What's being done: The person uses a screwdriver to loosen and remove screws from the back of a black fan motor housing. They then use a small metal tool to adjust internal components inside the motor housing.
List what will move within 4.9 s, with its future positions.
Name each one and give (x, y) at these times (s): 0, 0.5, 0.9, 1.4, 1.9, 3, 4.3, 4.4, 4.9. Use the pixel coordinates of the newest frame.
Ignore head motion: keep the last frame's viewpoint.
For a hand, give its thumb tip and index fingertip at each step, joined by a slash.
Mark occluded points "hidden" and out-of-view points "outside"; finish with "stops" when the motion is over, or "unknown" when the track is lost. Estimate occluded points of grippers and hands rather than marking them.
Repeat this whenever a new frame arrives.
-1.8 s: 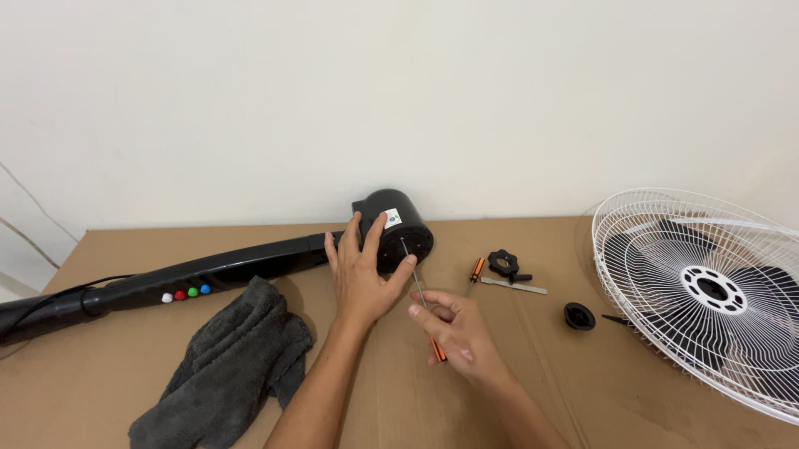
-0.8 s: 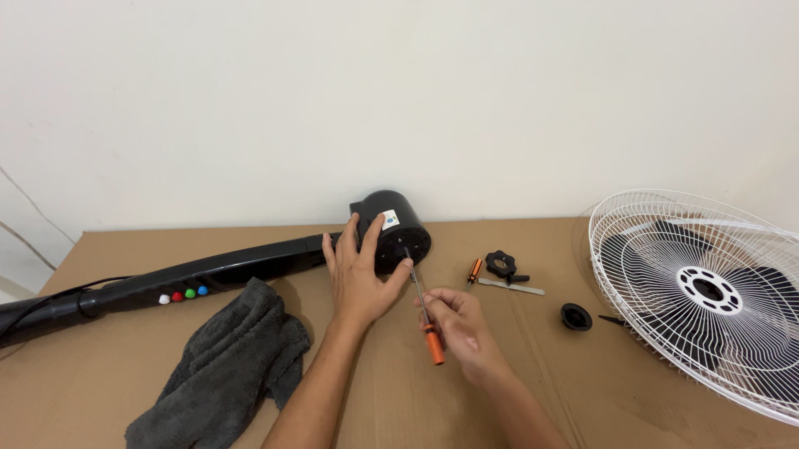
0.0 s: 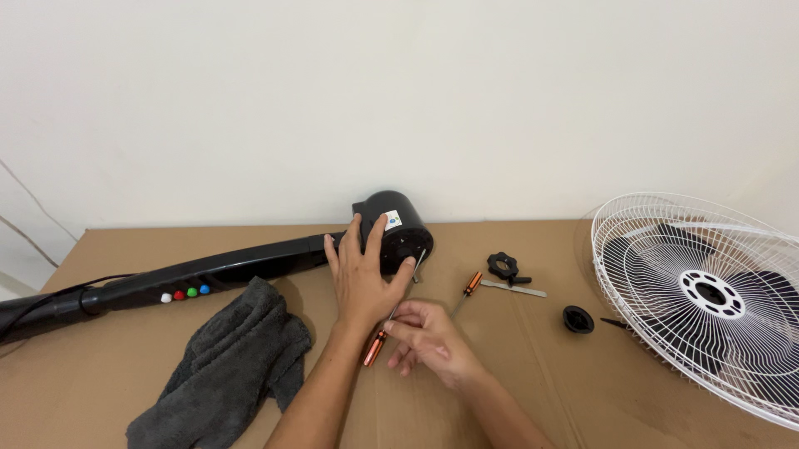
orange-handled screwdriver: (388, 324) (415, 323) (428, 319) (431, 320) (431, 318) (416, 321) (427, 322) (433, 321) (432, 296)
left hand: (411, 262)/(382, 215) (398, 250)/(378, 224) (411, 258)/(408, 264) (411, 258)/(407, 260) (411, 255)/(409, 259) (406, 249)/(414, 261) (408, 249)/(408, 260) (407, 250)/(407, 259) (400, 259)/(401, 239)
right hand: (387, 324)/(384, 322) (412, 312)/(403, 312) (420, 304)/(418, 310) (420, 301)/(418, 308) (420, 301)/(418, 306) (417, 307)/(414, 316) (416, 301)/(425, 310) (423, 302)/(429, 300) (430, 298)/(426, 288)

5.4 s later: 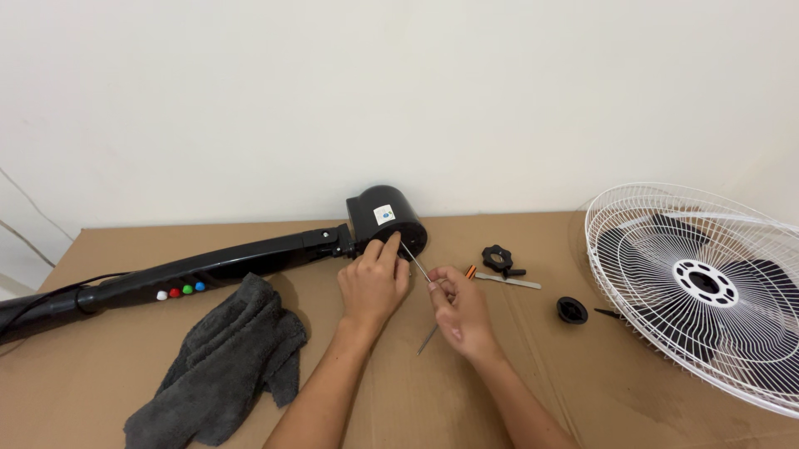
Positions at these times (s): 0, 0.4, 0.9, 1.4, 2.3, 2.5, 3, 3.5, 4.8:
orange-handled screwdriver: (431, 283) (431, 282) (434, 286) (439, 279) (485, 249) (518, 244) (481, 267) (448, 295) (422, 295)
left hand: (399, 259)/(397, 234) (398, 255)/(394, 238) (397, 242)/(393, 240) (401, 239)/(397, 239) (442, 271)/(436, 253) (402, 242)/(395, 236) (362, 238)/(354, 215) (378, 231)/(358, 204) (370, 213)/(354, 202)
right hand: (431, 285)/(426, 280) (432, 285)/(426, 281) (433, 290)/(430, 285) (440, 283)/(437, 284) (468, 260)/(465, 262) (502, 253)/(506, 256) (482, 257)/(474, 268) (453, 300)/(443, 306) (432, 304)/(416, 305)

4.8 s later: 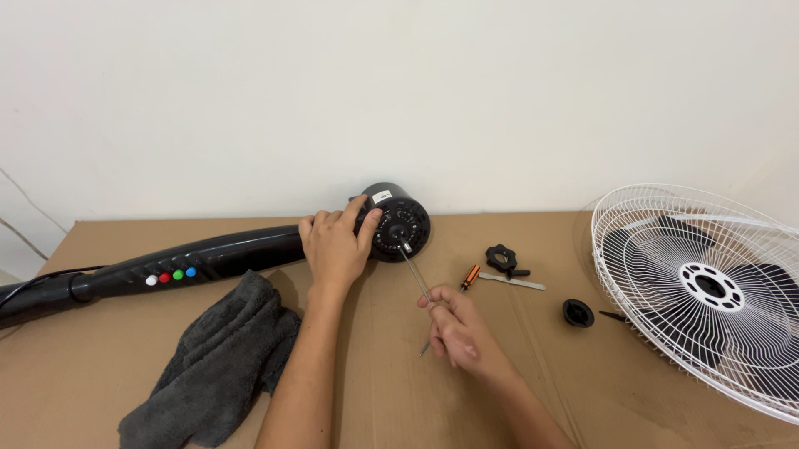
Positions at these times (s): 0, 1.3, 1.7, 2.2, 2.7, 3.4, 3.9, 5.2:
orange-handled screwdriver: (429, 297) (422, 299) (421, 290) (430, 314) stops
right hand: (439, 306)/(423, 306) (424, 304)/(410, 285) (423, 298)/(415, 299) (429, 298)/(414, 308) (443, 295)/(421, 304) (423, 299)/(414, 307) (429, 296)/(414, 307) (439, 304)/(413, 299)

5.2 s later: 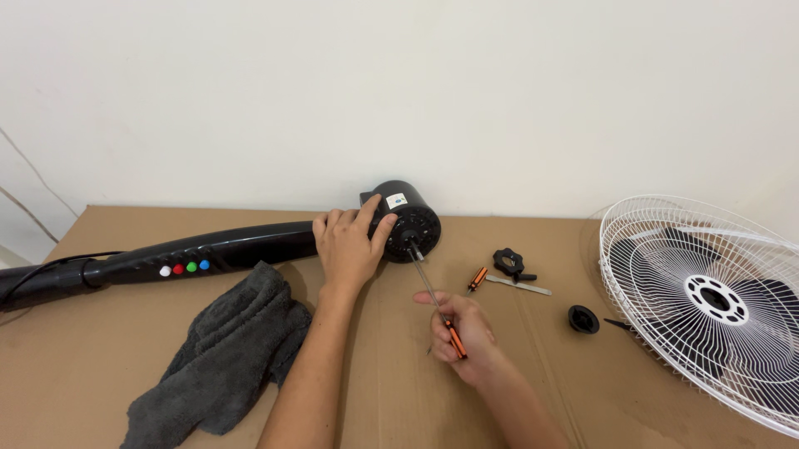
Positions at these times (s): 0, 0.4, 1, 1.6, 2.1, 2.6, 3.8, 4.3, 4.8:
orange-handled screwdriver: (442, 313) (441, 308) (429, 295) (431, 308) (433, 311) (441, 310) (462, 291) (475, 274) (479, 220)
left hand: (392, 216)/(374, 198) (393, 217)/(375, 197) (393, 216)/(374, 197) (393, 217)/(375, 198) (393, 217)/(375, 198) (392, 218)/(374, 198) (391, 213)/(373, 197) (382, 194)/(364, 203) (382, 190)/(371, 202)
right hand: (447, 305)/(420, 299) (442, 295)/(417, 288) (427, 306)/(420, 291) (436, 302)/(422, 303) (434, 292)/(415, 290) (448, 301)/(420, 292) (463, 299)/(456, 287) (489, 282)/(491, 269) (481, 211)/(485, 216)

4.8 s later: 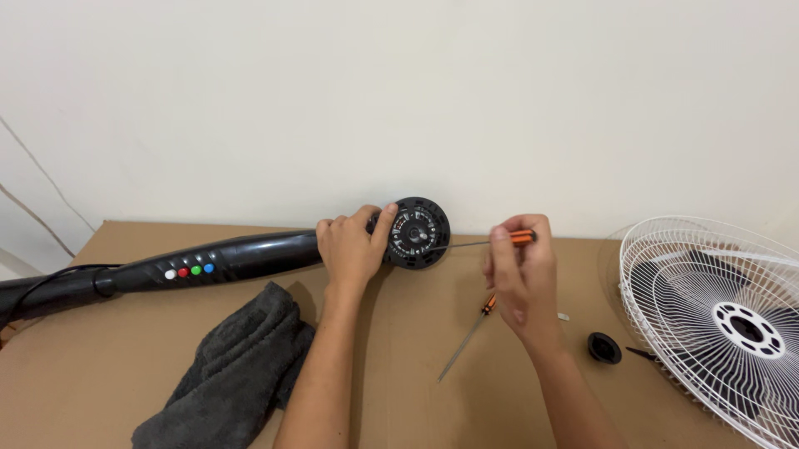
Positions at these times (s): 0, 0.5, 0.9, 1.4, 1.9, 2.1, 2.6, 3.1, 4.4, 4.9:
orange-handled screwdriver: (494, 241) (475, 241) (473, 243) (473, 244) (473, 244) (471, 244) (446, 253) (457, 255) (434, 265) (441, 251)
right hand: (497, 231)/(501, 236) (472, 234)/(476, 237) (471, 234)/(475, 239) (471, 235)/(476, 240) (472, 234)/(477, 239) (463, 236)/(472, 240) (429, 255)/(429, 260) (443, 253)/(469, 255) (421, 265)/(445, 259) (444, 255)/(436, 237)

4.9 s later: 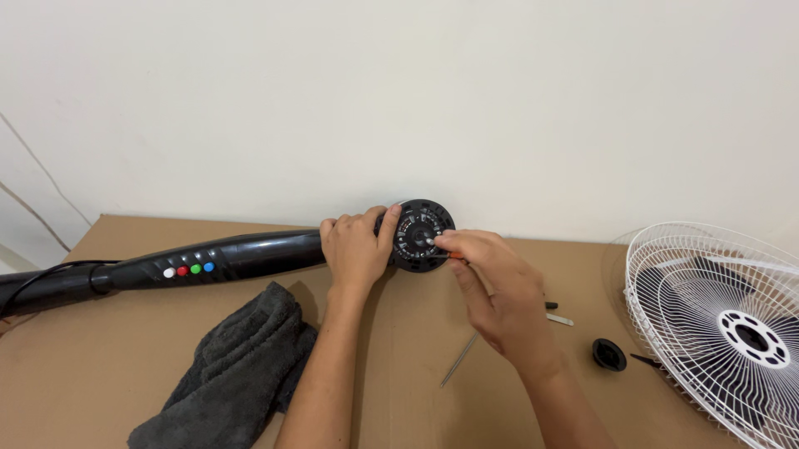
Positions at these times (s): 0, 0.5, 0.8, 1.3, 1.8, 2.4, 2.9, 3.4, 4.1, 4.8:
orange-handled screwdriver: (451, 256) (452, 264) (448, 263) (451, 250) (433, 271) (439, 263) (454, 263) (451, 272) (464, 267) (459, 272)
right hand: (454, 260)/(446, 241) (441, 262)/(474, 242) (440, 265)/(461, 255) (450, 251)/(449, 227) (422, 274)/(445, 262) (439, 262)/(447, 249) (454, 261)/(468, 253) (448, 276)/(467, 258) (461, 272)/(476, 251) (463, 273)/(469, 256)

